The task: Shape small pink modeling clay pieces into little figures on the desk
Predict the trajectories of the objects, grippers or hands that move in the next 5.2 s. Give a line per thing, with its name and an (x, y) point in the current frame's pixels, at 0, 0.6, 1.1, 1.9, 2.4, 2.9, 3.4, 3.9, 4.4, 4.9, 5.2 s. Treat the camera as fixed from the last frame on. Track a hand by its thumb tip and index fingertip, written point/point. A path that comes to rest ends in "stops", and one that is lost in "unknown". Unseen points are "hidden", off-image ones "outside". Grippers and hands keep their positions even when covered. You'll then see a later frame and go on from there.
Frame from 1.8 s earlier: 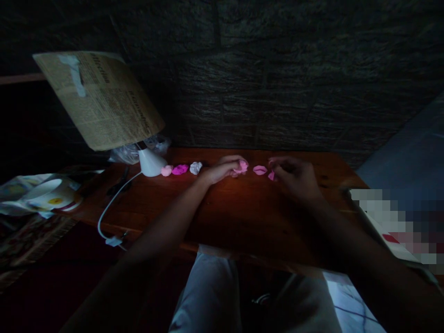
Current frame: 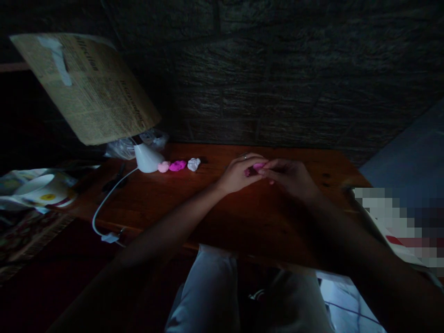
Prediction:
tiny pink clay bit: (259, 166) (264, 168) (262, 168) (260, 167) (263, 166) (262, 164) (266, 174) (264, 170) (264, 169) (265, 165) (267, 164)
left hand: (266, 174)/(269, 165) (265, 170)/(268, 167) (262, 166)/(261, 166) (262, 166)/(256, 168) (259, 156)/(255, 168) (263, 162)/(260, 170) (269, 180)/(262, 176) (268, 177)/(266, 175) (267, 174)/(267, 170) (268, 169)/(269, 166) (266, 165)/(268, 166)
right hand: (259, 170)/(261, 173) (262, 168)/(259, 156) (265, 163)/(261, 156) (262, 167)/(260, 167) (263, 166)/(260, 167) (263, 164)/(261, 167) (263, 167)/(262, 172) (263, 172)/(261, 176) (265, 173)/(266, 172) (266, 171)/(266, 171) (265, 169)/(266, 170)

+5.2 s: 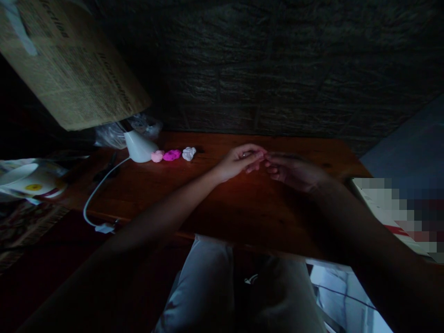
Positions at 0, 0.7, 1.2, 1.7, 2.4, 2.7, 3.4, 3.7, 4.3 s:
left hand: (265, 155)/(267, 156) (262, 153)/(263, 156) (260, 150)/(264, 147) (262, 157)/(263, 156) (263, 155)/(262, 157) (262, 152)/(257, 154) (263, 154)/(258, 156) (264, 155)/(262, 158) (263, 155)/(264, 156)
right hand: (264, 159)/(264, 160) (271, 149)/(272, 149) (296, 131)/(299, 148) (277, 141)/(280, 155) (269, 148)/(271, 157) (279, 142)/(278, 153) stops

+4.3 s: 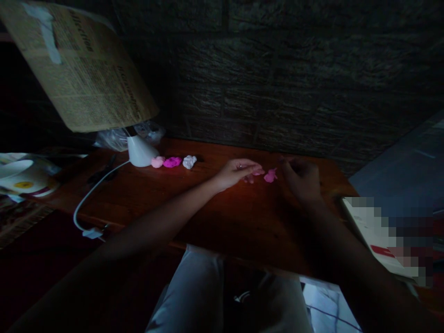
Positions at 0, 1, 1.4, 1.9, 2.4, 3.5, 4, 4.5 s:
pink clay figure: (271, 176) (271, 176) (271, 176) (271, 176) (271, 176) (271, 176) (268, 174) (259, 178)
tiny pink clay bit: hidden hidden (264, 167) (262, 165) (261, 165) (255, 158) (252, 153) (255, 159)
left hand: (262, 168)/(262, 169) (261, 169)/(253, 169) (264, 166)/(270, 166) (264, 167)/(269, 166) (265, 170)/(267, 168) (256, 158)/(257, 157) (255, 158)/(254, 148) (257, 161)/(257, 159)
right hand: (279, 157)/(277, 166) (264, 163)/(264, 173) (257, 174)/(255, 178) (262, 171)/(261, 175) (260, 173)/(259, 176) (295, 154)/(295, 154) (267, 179)/(267, 177) (259, 180)/(257, 176)

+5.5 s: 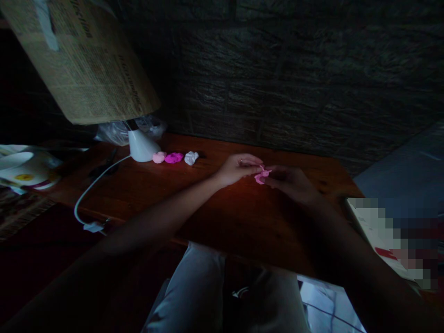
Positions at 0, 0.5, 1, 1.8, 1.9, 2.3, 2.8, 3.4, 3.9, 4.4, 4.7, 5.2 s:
tiny pink clay bit: (262, 167) (262, 164) (263, 167) (268, 164) (268, 164) (271, 162) (270, 162) (266, 162) (270, 162) hidden hidden hidden
left hand: (262, 170)/(263, 164) (261, 166)/(263, 165) (263, 166)/(262, 165) (264, 173)/(265, 176) (263, 172)/(264, 175) (241, 163)/(243, 165) (243, 176)/(245, 177) (256, 165)/(262, 157) (269, 162)/(271, 159) (263, 157)/(260, 158) (255, 150)/(257, 149) (258, 155)/(259, 151)
right hand: (259, 179)/(257, 174) (262, 179)/(259, 173) (264, 170)/(264, 167) (265, 174)/(262, 173) (264, 174)/(262, 174) (274, 166)/(270, 165) (272, 166)/(269, 165) (268, 163)/(264, 167) (264, 162)/(262, 171) (293, 148)/(291, 161) (275, 168)/(275, 166) (263, 177)/(261, 177)

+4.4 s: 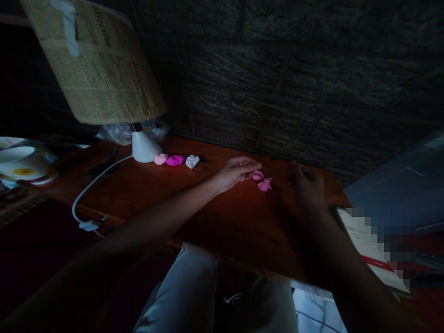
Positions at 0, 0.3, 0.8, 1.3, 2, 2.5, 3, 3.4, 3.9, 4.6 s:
left hand: (262, 165)/(259, 166) (255, 159)/(257, 158) (258, 164)/(258, 159) (258, 163)/(258, 162) (256, 163)/(258, 162) (259, 165)/(262, 164) (259, 166)/(263, 167) (259, 168)/(261, 163) (261, 174)/(262, 171) (262, 178)/(263, 175)
right hand: (289, 159)/(288, 171) (273, 176)/(273, 174) (261, 185)/(259, 184) (259, 187)/(258, 187) stops

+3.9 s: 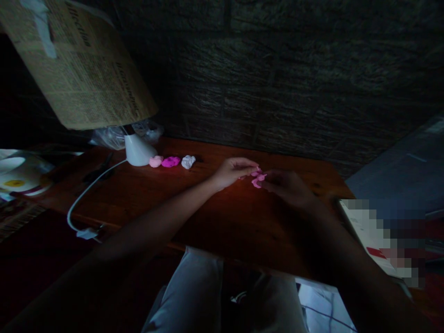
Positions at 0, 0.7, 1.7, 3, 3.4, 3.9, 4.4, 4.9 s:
pink clay figure: (258, 180) (258, 180) (257, 180) (256, 179) (256, 181) (261, 174) (260, 171) (260, 169)
left hand: (259, 170)/(259, 167) (259, 174)/(261, 171) (259, 173)/(260, 171) (259, 172)/(258, 166) (260, 174)/(258, 169) stops
right hand: (257, 183)/(255, 182) (256, 182)/(254, 182) (256, 180)/(252, 180) (255, 180)/(254, 177) (255, 182)/(254, 180) (261, 176)/(258, 175) (263, 174)/(260, 168) (263, 180)/(258, 175)

